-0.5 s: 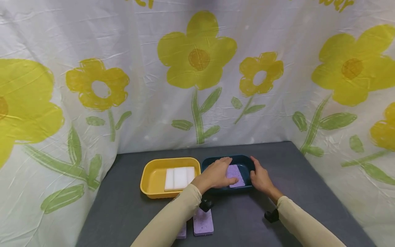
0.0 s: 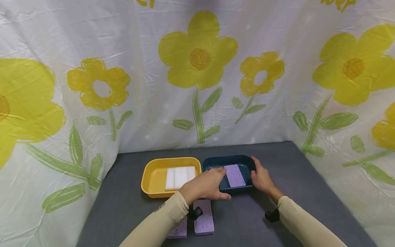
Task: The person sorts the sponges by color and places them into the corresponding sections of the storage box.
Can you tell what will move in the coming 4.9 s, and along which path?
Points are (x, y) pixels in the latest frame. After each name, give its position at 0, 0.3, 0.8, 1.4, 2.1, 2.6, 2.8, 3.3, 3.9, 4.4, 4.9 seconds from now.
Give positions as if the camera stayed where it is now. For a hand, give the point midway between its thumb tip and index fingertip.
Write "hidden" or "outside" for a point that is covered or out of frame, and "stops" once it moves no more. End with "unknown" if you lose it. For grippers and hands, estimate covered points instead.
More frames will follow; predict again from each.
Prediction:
purple sponge: (204, 218) (204, 218) (204, 218) (204, 218) (207, 217) (208, 217) (210, 215) (211, 193) (219, 174) stops
left hand: (225, 183) (223, 192) (215, 207) (204, 217) (201, 220) (202, 220) (204, 217) (206, 197) (214, 177) (216, 172) (215, 176)

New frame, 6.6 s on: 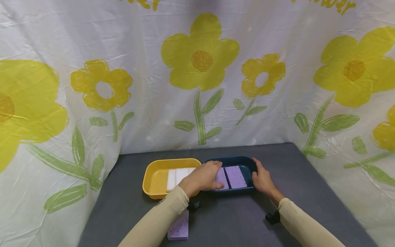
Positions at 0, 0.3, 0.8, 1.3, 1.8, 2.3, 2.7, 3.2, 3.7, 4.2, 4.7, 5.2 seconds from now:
purple sponge: (180, 226) (180, 226) (180, 226) (180, 226) (180, 226) (180, 226) (182, 223) (183, 223) (190, 219) (204, 197) (215, 181) (225, 174)
left hand: (219, 174) (217, 179) (213, 190) (207, 203) (194, 215) (181, 221) (177, 223) (178, 222) (187, 219) (200, 196) (211, 181) (220, 174)

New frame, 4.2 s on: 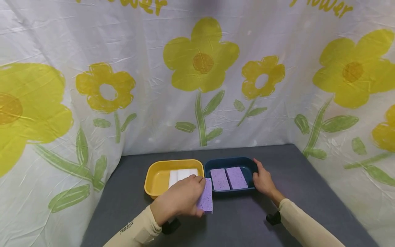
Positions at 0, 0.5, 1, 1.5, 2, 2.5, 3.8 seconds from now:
purple sponge: (205, 196) (216, 181) (226, 174) (230, 172) (231, 174) (233, 177) (229, 177)
left hand: (201, 196) (212, 181) (221, 175) (226, 172) (226, 176) (228, 178) (208, 166)

